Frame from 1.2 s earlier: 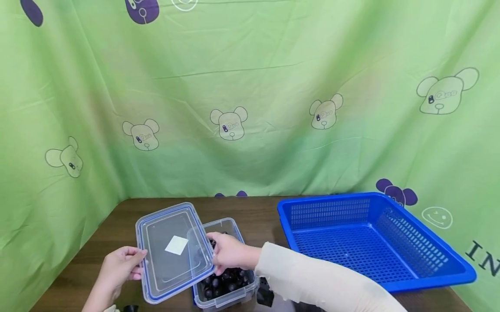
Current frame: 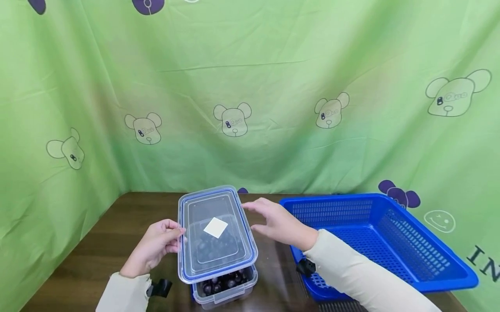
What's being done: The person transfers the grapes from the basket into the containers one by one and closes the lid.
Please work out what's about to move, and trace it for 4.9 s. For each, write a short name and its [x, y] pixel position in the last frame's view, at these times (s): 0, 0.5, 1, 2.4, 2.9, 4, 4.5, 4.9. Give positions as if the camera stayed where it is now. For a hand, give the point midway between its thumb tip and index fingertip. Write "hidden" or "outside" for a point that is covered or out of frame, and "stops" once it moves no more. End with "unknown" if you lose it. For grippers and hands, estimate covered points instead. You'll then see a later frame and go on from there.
clear plastic lid with diamond sticker: [216, 232] [209, 235] [202, 220] [209, 222] [212, 233] [219, 246] stops
left hand: [196, 231] [191, 232] [188, 215] [193, 221] [199, 231] [206, 248] [208, 252] [209, 253]
right hand: [260, 220] [254, 227] [251, 211] [240, 194] [244, 210] [247, 232] stops

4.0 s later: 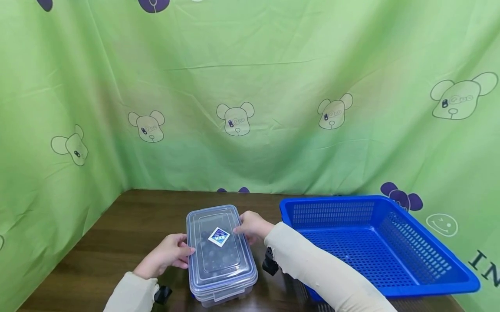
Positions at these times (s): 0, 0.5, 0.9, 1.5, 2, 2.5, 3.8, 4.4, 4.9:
clear plastic lid with diamond sticker: [220, 244] [219, 247] [220, 248] [221, 248] [221, 249] [221, 251] [211, 250] stops
clear container of grapes with blue latches: [222, 263] [222, 263] [222, 263] [222, 262] [222, 263] [222, 263] [211, 262] stops
left hand: [207, 247] [209, 250] [210, 251] [211, 251] [210, 252] [208, 252] [197, 246] stops

